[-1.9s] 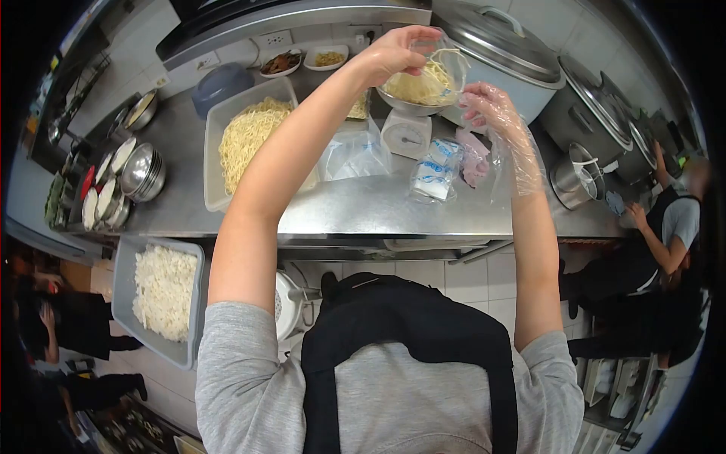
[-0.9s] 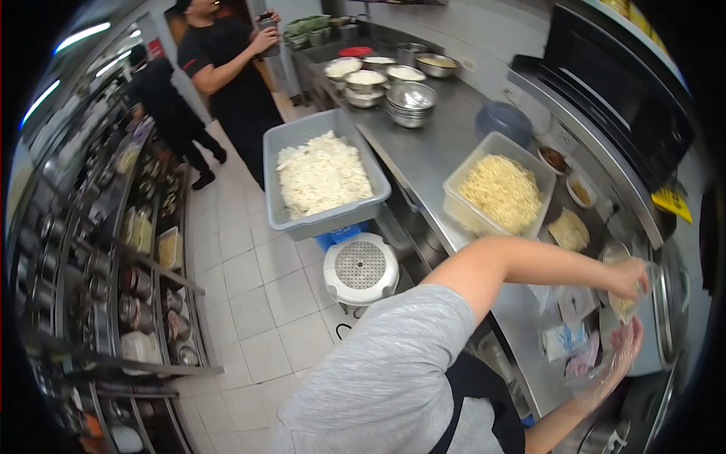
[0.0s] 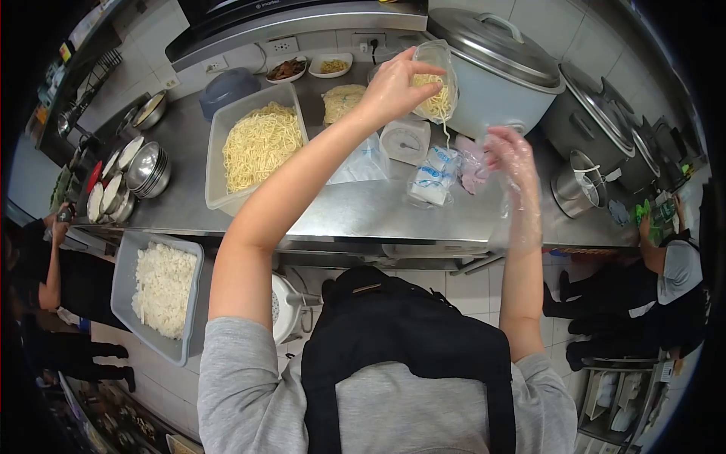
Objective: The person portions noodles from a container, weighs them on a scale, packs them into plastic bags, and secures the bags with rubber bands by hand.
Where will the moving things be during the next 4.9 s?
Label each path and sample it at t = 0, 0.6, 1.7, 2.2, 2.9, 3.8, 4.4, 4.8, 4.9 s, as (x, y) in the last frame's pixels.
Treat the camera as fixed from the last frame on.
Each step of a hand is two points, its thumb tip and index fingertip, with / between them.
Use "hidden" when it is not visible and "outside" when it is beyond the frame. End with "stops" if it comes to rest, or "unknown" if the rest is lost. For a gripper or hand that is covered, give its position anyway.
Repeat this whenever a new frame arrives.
clear plastic bag of noodles: (434, 91) (433, 71) (253, 263) (322, 199) (339, 186) (351, 207) (334, 203) (348, 197) (359, 196)
left hand: (440, 90)/(440, 71) (429, 45)/(447, 26) (215, 240)/(246, 219) (288, 181)/(278, 183) (316, 192)/(313, 156) (344, 197)/(339, 196) (318, 187)/(318, 193) (330, 175)/(331, 184) (350, 163)/(343, 176)
right hand: (491, 140)/(488, 129) (479, 23)/(465, 20) (281, 218)/(298, 211) (344, 155)/(363, 151) (374, 154)/(387, 151) (352, 184)/(351, 183) (341, 150)/(338, 152) (485, 145)/(485, 134) (503, 196)/(506, 187)

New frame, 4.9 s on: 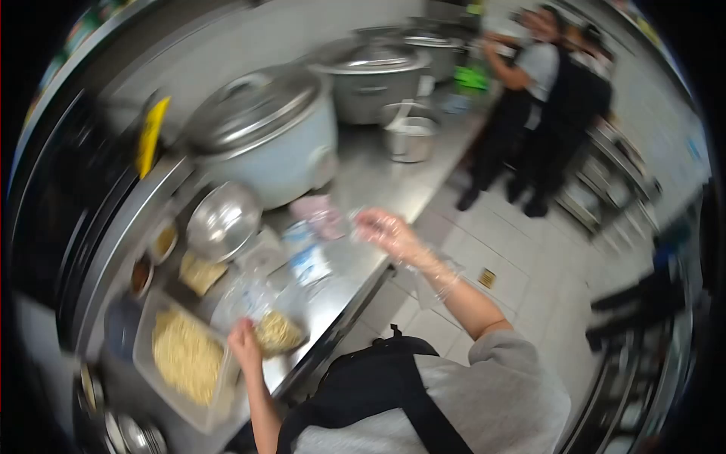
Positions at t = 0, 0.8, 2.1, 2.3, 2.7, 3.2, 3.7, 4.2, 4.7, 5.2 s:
clear plastic bag of noodles: (276, 330) (283, 330) (285, 338) (287, 336) (282, 342) (262, 328) (263, 339) (272, 336) stops
left hand: (246, 318)/(253, 328) (278, 312)/(276, 311) (271, 332)/(271, 335) (267, 326)/(267, 328) (258, 325)/(264, 319) (270, 346)/(268, 344) (252, 337)/(263, 340) (260, 334)/(264, 336) (263, 337)/(267, 346) (270, 342)/(272, 344)
right hand: (355, 237)/(351, 223) (270, 313)/(280, 306) (279, 323)/(280, 317) (281, 325)/(285, 320) (265, 309)/(270, 307) (279, 334)/(274, 330) (257, 314)/(263, 318) (265, 328)/(275, 325) (266, 314)/(272, 315) (268, 314)/(276, 316)

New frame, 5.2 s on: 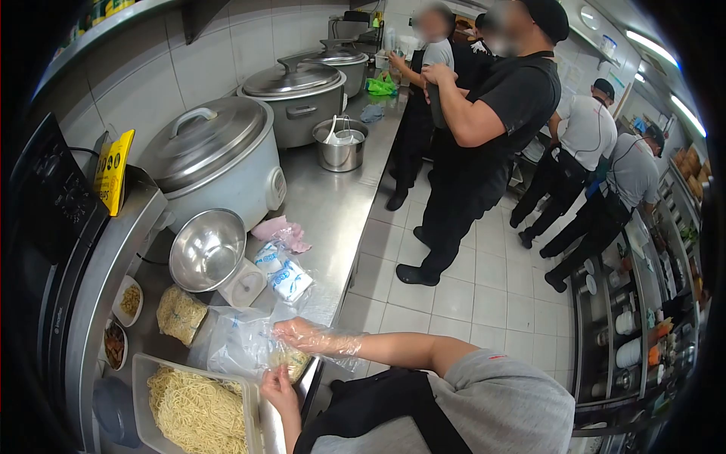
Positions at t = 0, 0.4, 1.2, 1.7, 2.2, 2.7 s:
clear plastic bag of noodles: (289, 360) (292, 363) (291, 357) (296, 354) (309, 350) (205, 314)
left hand: (283, 366)/(284, 368) (276, 366)/(287, 375) (279, 379)/(269, 371) (305, 368)/(282, 344) (316, 369)/(295, 350) (212, 332)/(193, 319)
right hand: (276, 335)/(281, 336) (279, 339)/(286, 338) (276, 335)/(283, 332) (284, 336)/(284, 331) (316, 298)/(307, 310) (385, 293)/(374, 291)

